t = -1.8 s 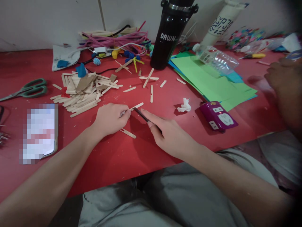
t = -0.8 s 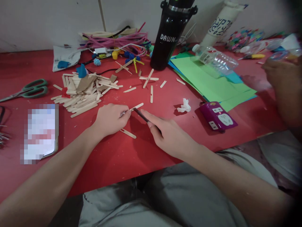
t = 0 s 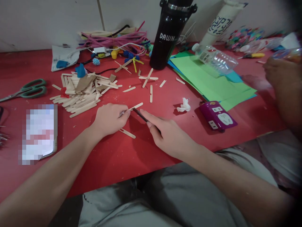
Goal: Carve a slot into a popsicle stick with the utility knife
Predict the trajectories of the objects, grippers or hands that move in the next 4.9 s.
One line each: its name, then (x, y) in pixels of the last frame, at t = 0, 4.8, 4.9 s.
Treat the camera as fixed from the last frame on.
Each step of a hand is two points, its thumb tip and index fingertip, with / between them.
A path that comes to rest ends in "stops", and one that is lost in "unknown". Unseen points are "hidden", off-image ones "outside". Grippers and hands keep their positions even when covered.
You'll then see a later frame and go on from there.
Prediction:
wooden popsicle stick: (132, 108) (126, 97) (125, 99)
green and black utility knife: (147, 121) (157, 116) (157, 116)
left hand: (129, 111)/(122, 120) (126, 104)/(123, 111) (125, 106)/(120, 114)
right hand: (152, 126)/(140, 111) (172, 196)/(172, 198) (159, 117)/(162, 123)

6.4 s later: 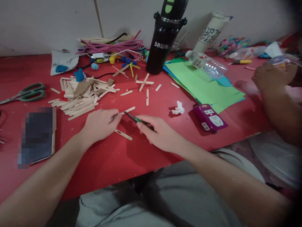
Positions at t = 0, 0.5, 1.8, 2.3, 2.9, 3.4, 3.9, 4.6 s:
right hand: (137, 124)/(135, 129) (140, 126)/(128, 112) (140, 126)/(127, 112) (140, 127)/(128, 112) stops

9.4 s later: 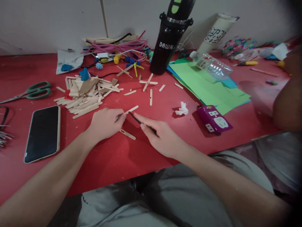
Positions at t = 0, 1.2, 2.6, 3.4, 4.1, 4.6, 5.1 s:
green and black utility knife: (143, 124) (143, 124) (142, 124) (142, 124) (142, 124) (142, 124) (150, 121)
right hand: (144, 127)/(135, 113) (144, 128)/(134, 113) (144, 127)/(134, 114) (144, 127)/(133, 113) (144, 127)/(134, 112) (144, 127)/(134, 113) (150, 130)/(143, 111)

